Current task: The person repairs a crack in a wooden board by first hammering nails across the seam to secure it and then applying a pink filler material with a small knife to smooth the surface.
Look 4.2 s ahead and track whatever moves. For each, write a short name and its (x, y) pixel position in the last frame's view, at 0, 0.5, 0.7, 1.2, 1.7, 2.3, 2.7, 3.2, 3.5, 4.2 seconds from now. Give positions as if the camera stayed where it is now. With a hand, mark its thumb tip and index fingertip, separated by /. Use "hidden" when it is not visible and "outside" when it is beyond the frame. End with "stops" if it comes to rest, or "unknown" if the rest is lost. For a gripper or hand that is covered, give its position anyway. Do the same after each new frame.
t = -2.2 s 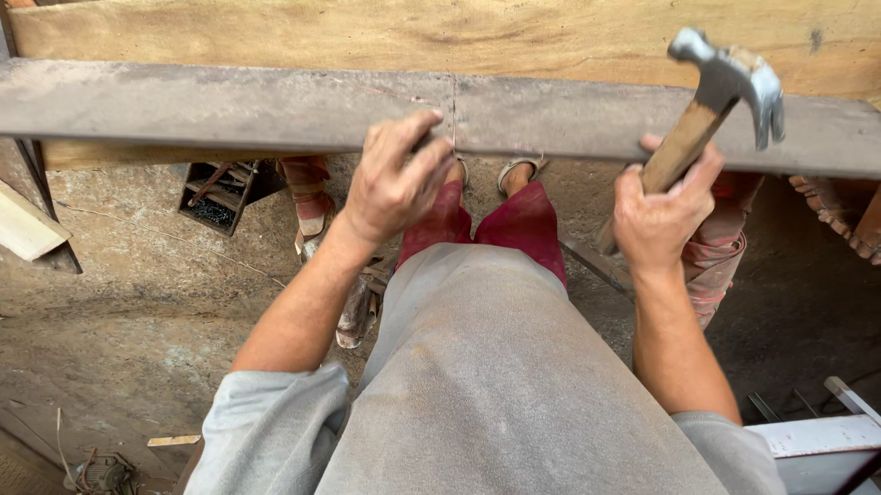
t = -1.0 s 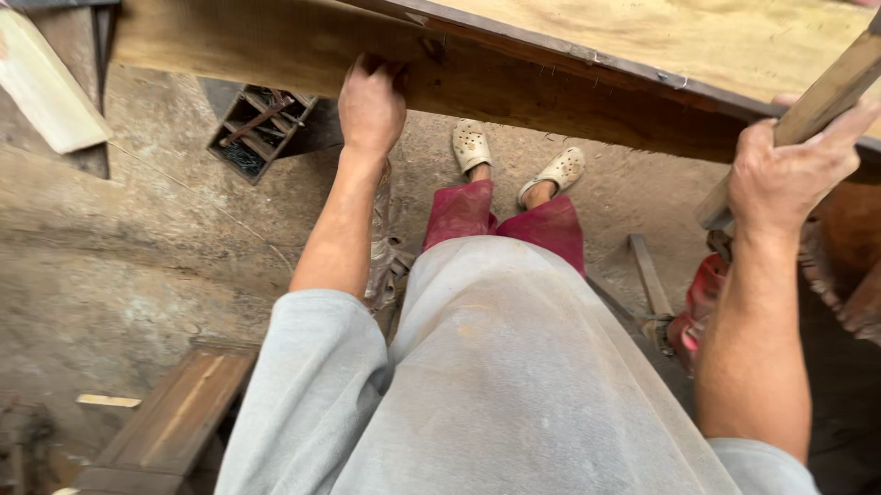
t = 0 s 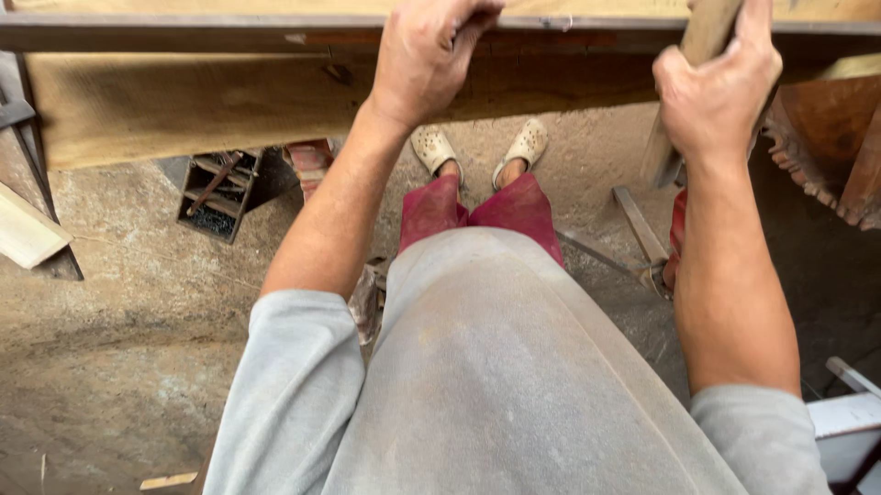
long gray cracked wooden board: (509, 33) (510, 33) (512, 34) (503, 37) (505, 42) (505, 31) (506, 37) (503, 41) (514, 26) (496, 11)
claw hammer with wooden handle: (709, 34) (667, 62) (665, 60) (588, 62) (609, 77) (596, 83) (577, 67) (592, 74) (609, 60) hidden
left hand: (493, 10)/outside (489, 20)/(492, 7) (488, 22)/(493, 11) (483, 25)/outside (482, 42)/(477, 19) (490, 32)/(491, 9) (486, 25)/(488, 14) (478, 37)/(481, 33) (482, 31)/(486, 10) (475, 39)/outside
right hand: (686, 53)/(706, 8) (643, 116)/(694, 20) (640, 114)/(692, 14) (617, 135)/(625, 26) (632, 152)/(662, 62) (610, 148)/(644, 45) (604, 147)/(613, 30) (610, 155)/(642, 66) (623, 148)/(676, 42) (777, 192)/(858, 148)

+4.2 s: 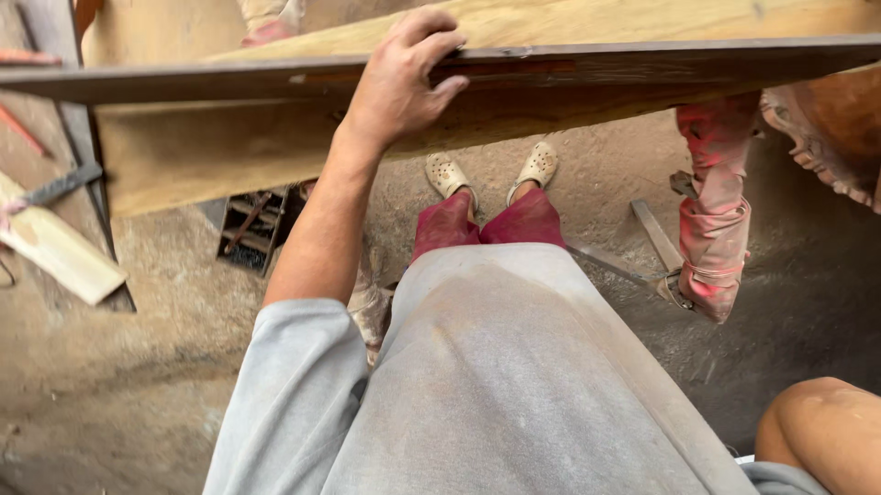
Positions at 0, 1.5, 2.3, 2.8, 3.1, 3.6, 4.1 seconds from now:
long gray cracked wooden board: (482, 63) (436, 92) (450, 95) (450, 88) (456, 79) (449, 102) (450, 105)
claw hammer with wooden handle: hidden (491, 109) (512, 120) (518, 120) (520, 99) (504, 136) (511, 121)
left hand: (467, 86)/(466, 40) (397, 88)/(414, 71) (407, 102)/(437, 85) (415, 107)/(439, 86) (411, 101)/(442, 80) (422, 97)/(460, 80) (417, 94)/(456, 83)
right hand: (748, 193)/(812, 148) (549, 158)/(538, 76) (551, 164)/(554, 94) (554, 167)/(558, 110) (557, 160)/(561, 82) (542, 190)/(538, 107) (557, 175)/(568, 98)

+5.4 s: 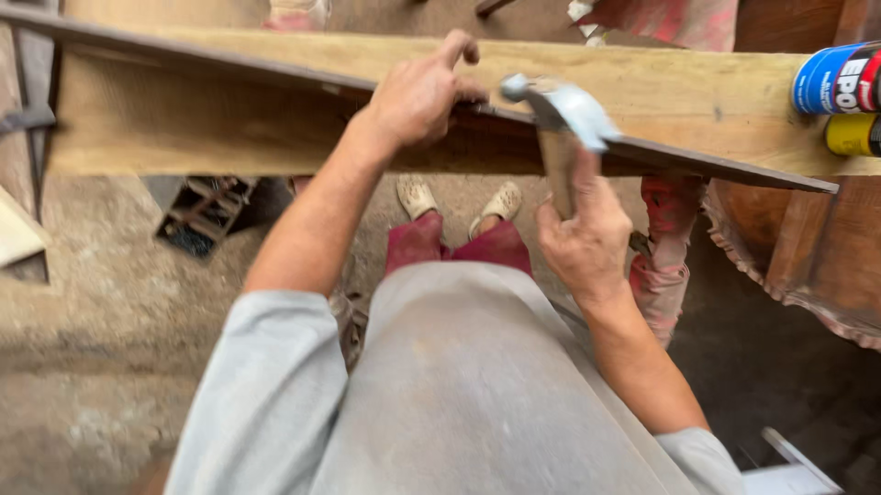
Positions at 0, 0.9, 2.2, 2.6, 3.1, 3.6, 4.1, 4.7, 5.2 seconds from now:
long gray cracked wooden board: (475, 111) (463, 110) (446, 126) (484, 89) (467, 135) (490, 94) (511, 67) (472, 52) (496, 72)
claw hammer with wooden handle: (560, 154) (697, 156) (658, 141) stops
left hand: (431, 91)/(476, 90) (423, 109)/(463, 85) (356, 160)/(351, 118) (314, 292)/(310, 287) (310, 310)/(296, 299) (267, 176)/(243, 203) (258, 199)/(221, 179) (275, 167)/(279, 168) (346, 192)/(335, 178)
right hand: (555, 199)/(590, 143) (677, 200)/(735, 140) (677, 166)/(649, 140) (671, 137)/(668, 104) (647, 204)/(629, 169) (739, 180)/(717, 145) (794, 102)/(768, 100) (726, 6)/outside (665, 78)/(668, 48)

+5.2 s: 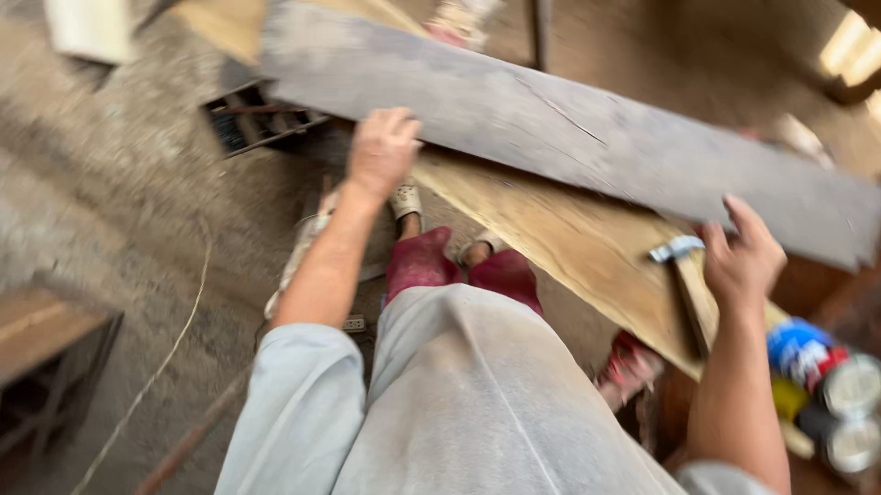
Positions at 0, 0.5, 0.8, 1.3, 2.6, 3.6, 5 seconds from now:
long gray cracked wooden board: (585, 138) (555, 112) (531, 83) (531, 83) (576, 138) (592, 124) (586, 120)
small flat metal knife: outside outside outside outside (508, 194) (615, 200) (655, 161)
left hand: (413, 145)/(414, 127) (320, 165)/(315, 137) (201, 162)/(197, 139) (181, 161)/(195, 138) (328, 97)/(374, 77) (387, 139)/(426, 43) (370, 156)/(426, 71)
right hand: (716, 221)/(731, 201) (445, 67)/(448, 35) outside outside (474, 225)/(486, 202) (589, 223)/(595, 215) (632, 181)/(634, 175)

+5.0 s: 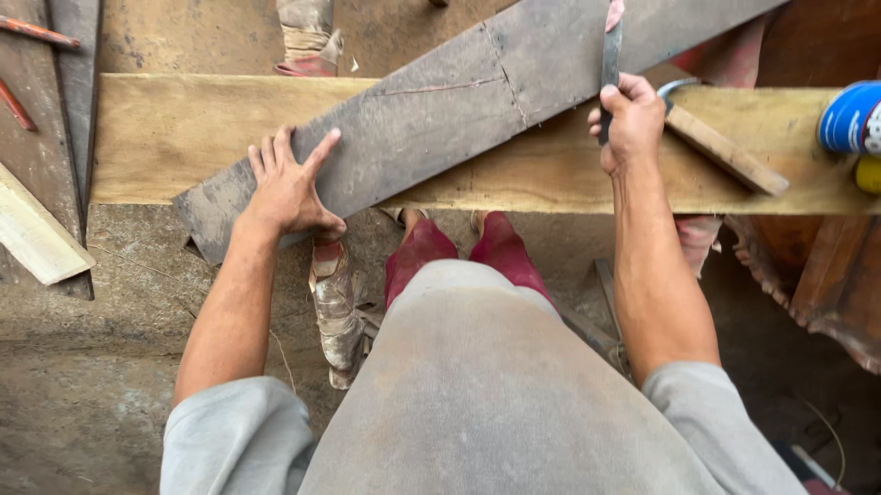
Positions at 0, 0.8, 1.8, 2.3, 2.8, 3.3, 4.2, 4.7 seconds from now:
long gray cracked wooden board: (502, 76) (378, 195) (370, 209) (359, 219) (378, 204) (386, 198) (361, 228) (365, 223)
small flat metal knife: (610, 58) (490, 155) (400, 237) (389, 232) (475, 207) (438, 186) (426, 211) (432, 213)
left hand: (343, 235)/(337, 132) (312, 339)/(269, 267) (285, 319)/(254, 283) (285, 321)/(261, 284) (283, 303)/(267, 283) (279, 291)/(272, 286) (353, 335)/(298, 270) (355, 333)/(303, 268)
right hand: (606, 86)/(605, 77) (507, 188)/(507, 184) (429, 274)/(413, 247) (428, 265)/(402, 236) (503, 233)/(483, 205) (471, 216)/(454, 198) (464, 220)/(448, 216) (469, 214)/(451, 215)

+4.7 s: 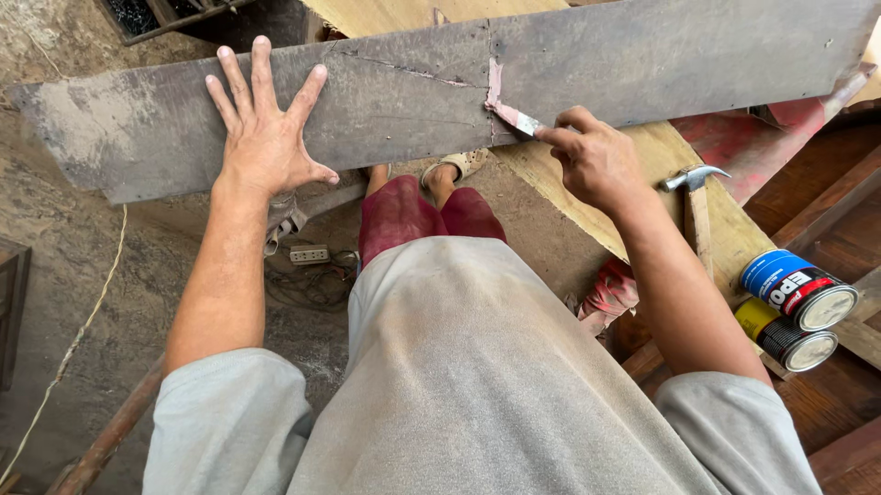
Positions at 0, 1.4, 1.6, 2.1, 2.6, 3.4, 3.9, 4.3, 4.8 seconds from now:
long gray cracked wooden board: (485, 83) (481, 82) (479, 84) (476, 72) (468, 65) (465, 68) stops
small flat metal knife: (520, 121) (514, 116) (524, 91) (488, 80) (478, 71) (470, 64) (468, 55) (470, 54) (471, 62)
left hand: (336, 183)/(324, 70) (334, 182)/(322, 67) (332, 185)/(318, 70) (323, 179)/(307, 60) (317, 173)/(305, 51) (316, 176)/(301, 55) (314, 179)/(299, 60) stops
right hand: (557, 147)/(538, 136) (563, 127)/(537, 117) (553, 116)/(542, 98) (500, 138)/(497, 101) (471, 125)/(478, 96) (453, 116)/(467, 89) (459, 109)/(466, 76) (458, 109)/(475, 76) (466, 104)/(471, 81)

